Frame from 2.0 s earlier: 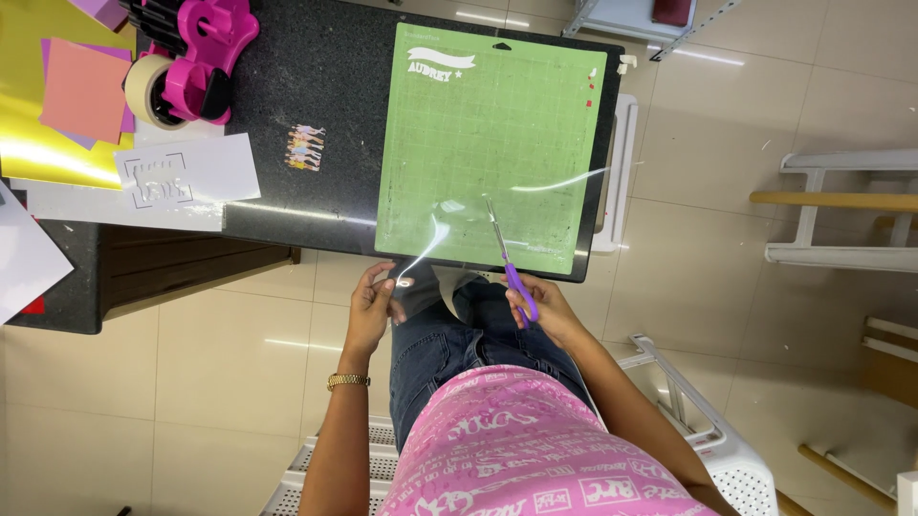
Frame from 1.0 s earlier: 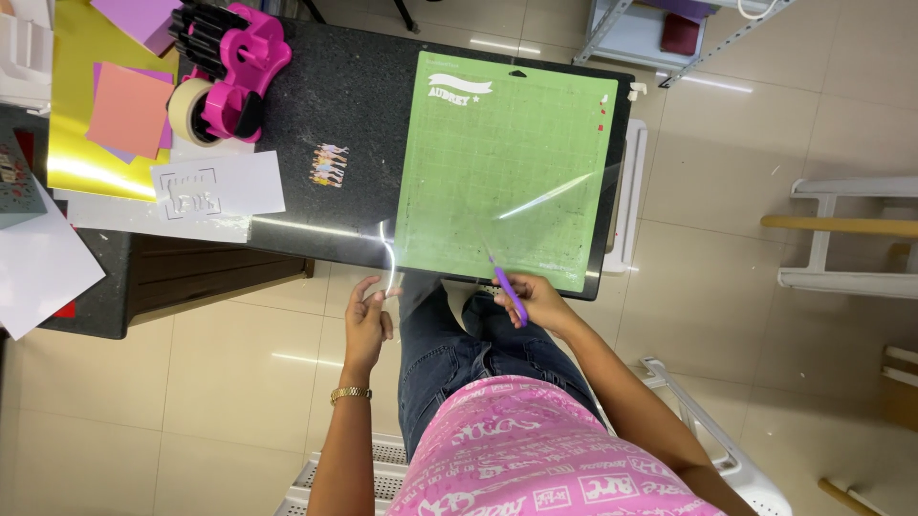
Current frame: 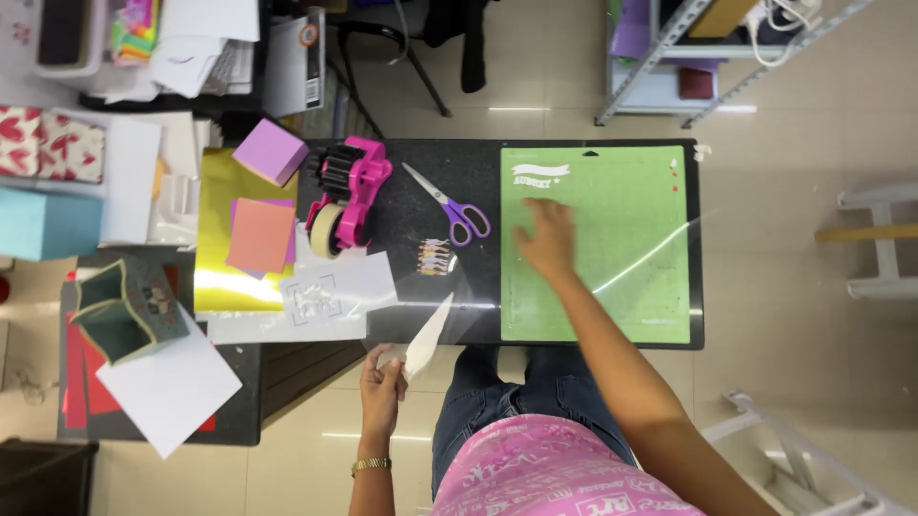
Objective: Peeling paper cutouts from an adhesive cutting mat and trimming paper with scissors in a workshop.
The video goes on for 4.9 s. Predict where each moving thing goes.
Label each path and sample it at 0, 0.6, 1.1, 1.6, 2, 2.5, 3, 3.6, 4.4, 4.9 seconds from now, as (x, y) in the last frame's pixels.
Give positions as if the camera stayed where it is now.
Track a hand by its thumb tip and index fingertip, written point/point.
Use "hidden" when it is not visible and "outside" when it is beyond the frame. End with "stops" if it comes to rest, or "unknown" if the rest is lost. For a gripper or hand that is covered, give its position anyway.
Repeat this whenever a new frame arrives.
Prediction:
clear plastic sheet: (531, 294) (552, 269) (567, 283) (567, 267) (574, 279) (560, 272) (570, 270) stops
white wavy banner cutout: (541, 169) (541, 169) (541, 169) (541, 169) (541, 169) (541, 169) (541, 169) (568, 197) (602, 188) (505, 226)
left hand: (397, 357)/(394, 346) (464, 301)/(460, 287) (475, 327)/(472, 314) (516, 314)/(515, 301) (528, 306)/(526, 292) (514, 191)/(491, 159) (509, 173)/(517, 184) (554, 194)/(555, 215) (533, 181)/(526, 171) (511, 236)/(515, 236)
right hand: (520, 230)/(524, 202) (627, 270)/(627, 269) (764, 233)/(758, 224) (727, 216)/(729, 198) (632, 222)/(634, 197) (607, 269)/(598, 228) (578, 220)/(586, 189) (556, 210)/(577, 202) (617, 211)/(617, 219) (514, 258)/(514, 259)

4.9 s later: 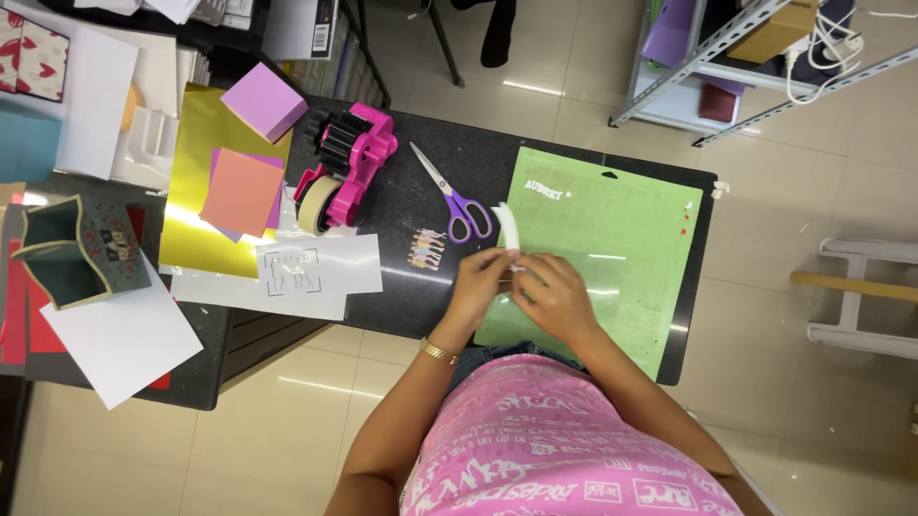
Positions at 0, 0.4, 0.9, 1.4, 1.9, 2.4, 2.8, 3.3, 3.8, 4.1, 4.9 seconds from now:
white wavy banner cutout: (509, 236) (395, 255) stops
white paper with cut-out lettering: (318, 267) (318, 267) (320, 268) (323, 266) (343, 305) (680, 245) (723, 265) (691, 259) hidden hidden hidden
white AUD letter cutout: (534, 186) (534, 186) (534, 186) (534, 186) (534, 186) (534, 186) (534, 186) (534, 186) (534, 186) (534, 186) (544, 213)
left hand: (513, 250)/(517, 249) (399, 268)/(394, 263) (334, 277)/(264, 257) (301, 280)/(262, 281) (337, 316)/(324, 311) (555, 262)/(545, 238) (541, 290)/(535, 254) (538, 227)/(525, 183) (529, 210)/(517, 179) (536, 209)/(541, 203) (542, 223)/(554, 213)
right hand: (515, 277)/(515, 279) (488, 298)/(483, 296) (521, 289)/(514, 286) (524, 289)/(518, 285) (494, 312)/(490, 268) (742, 286)/(750, 280) (742, 300)/(744, 296) (698, 301)/(702, 298) (711, 252)/(719, 241) (573, 206)/(578, 191) (558, 206)/(563, 203)

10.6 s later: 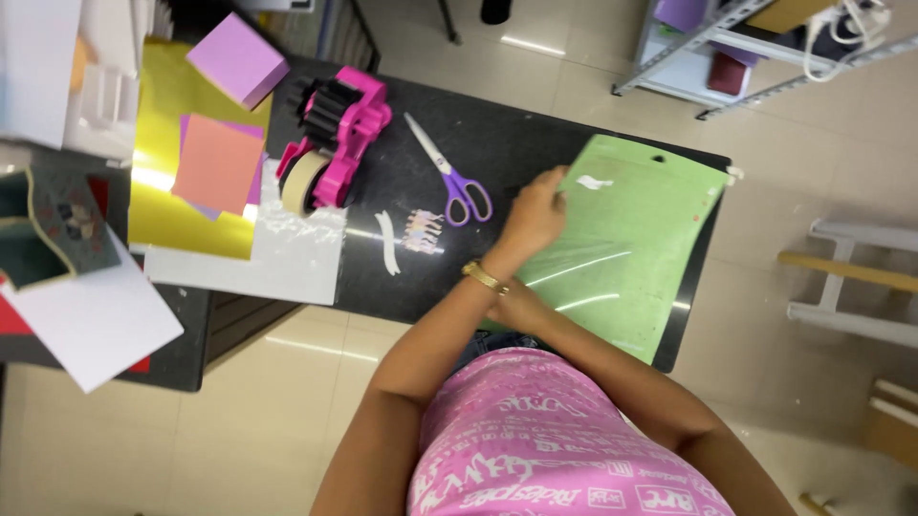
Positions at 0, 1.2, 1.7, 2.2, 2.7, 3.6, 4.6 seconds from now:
purple-handled scissors: (450, 176) (447, 164) (461, 135) stops
left hand: (563, 196)/(570, 171) (561, 203)/(577, 178) (555, 194)/(562, 169) (563, 194)/(577, 194) (561, 204)/(575, 204) (562, 203)/(578, 200) (565, 203)/(580, 195)
right hand: (463, 282)/(465, 280) (448, 197)/(443, 179) (433, 253)/(429, 224) (582, 195)/(589, 175) (592, 181)/(593, 179) (581, 197)/(608, 191) (596, 191)/(598, 197)

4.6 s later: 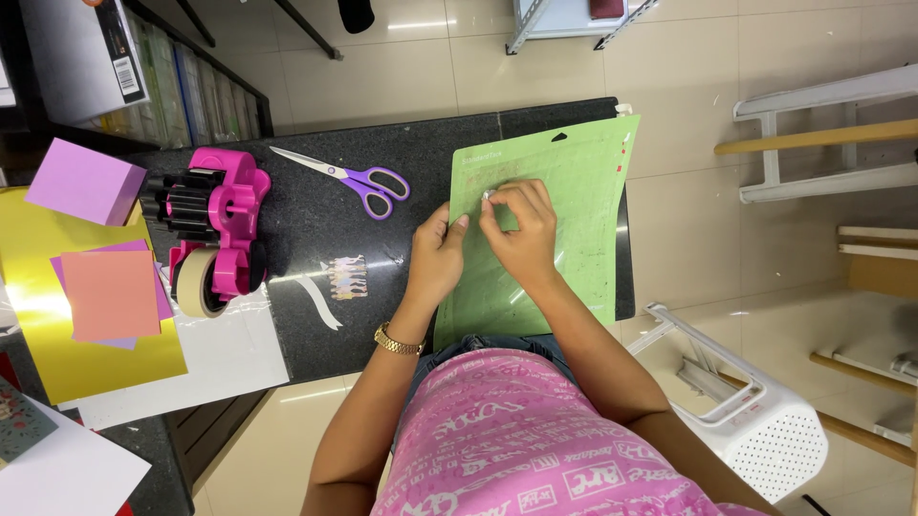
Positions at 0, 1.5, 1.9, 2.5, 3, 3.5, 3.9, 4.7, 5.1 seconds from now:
green cutting mat: (532, 239) (531, 237) (531, 235) (524, 224) (534, 222) (518, 219) (522, 221) (520, 229) (520, 229)
white AUD letter cutout: (488, 196) (486, 201) (494, 196) (382, 260) (331, 258) stops
white REY letter cutout: (437, 195) (437, 195) (437, 195) (437, 195) (437, 195) (437, 195) (462, 166) (470, 178) (468, 179)
left hand: (465, 217)/(477, 203) (465, 219)/(477, 204) (463, 217)/(476, 202) (445, 203)/(447, 198) (448, 225)/(452, 218) (461, 202)/(453, 189) (467, 185)/(469, 176) (464, 175)/(466, 210) (463, 174)/(467, 207)
right hand: (487, 198)/(489, 204) (491, 194)/(497, 197) (500, 193)/(501, 197) (389, 259)/(387, 256) (334, 249)/(335, 250) (459, 167)/(453, 154) (482, 174)/(482, 157) (478, 181)/(480, 176) (480, 186)/(483, 179)

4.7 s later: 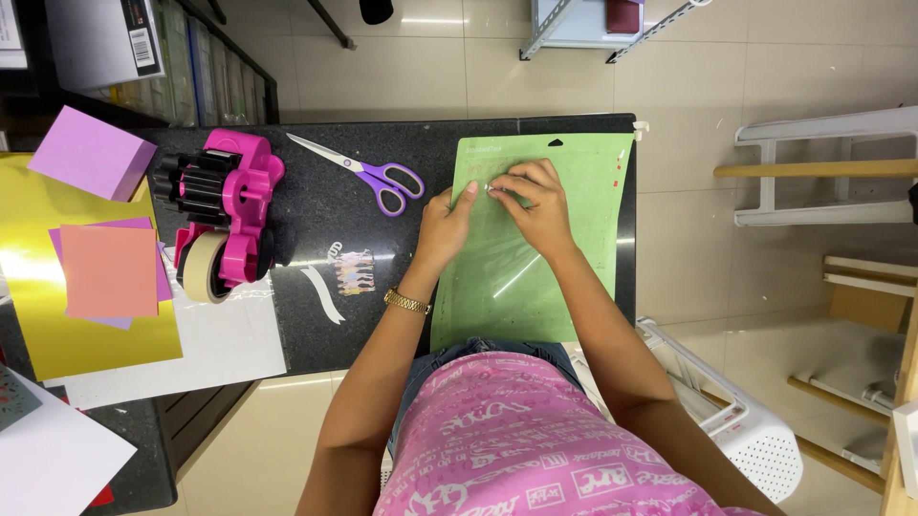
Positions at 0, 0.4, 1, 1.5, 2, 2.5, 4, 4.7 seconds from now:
left hand: (477, 181)/(475, 216) (475, 179)/(476, 212) (478, 181)/(478, 212) (480, 179)/(479, 214) (478, 184)/(480, 214) (476, 184)/(479, 211) (496, 194)/(474, 216) (495, 195)/(473, 219)
right hand: (490, 188)/(492, 183) (491, 193)/(495, 187) (499, 191)/(499, 190) (503, 192)/(506, 192) (497, 197)/(517, 191) (502, 193)/(500, 192) (501, 197)/(505, 194) (510, 195)/(508, 200)

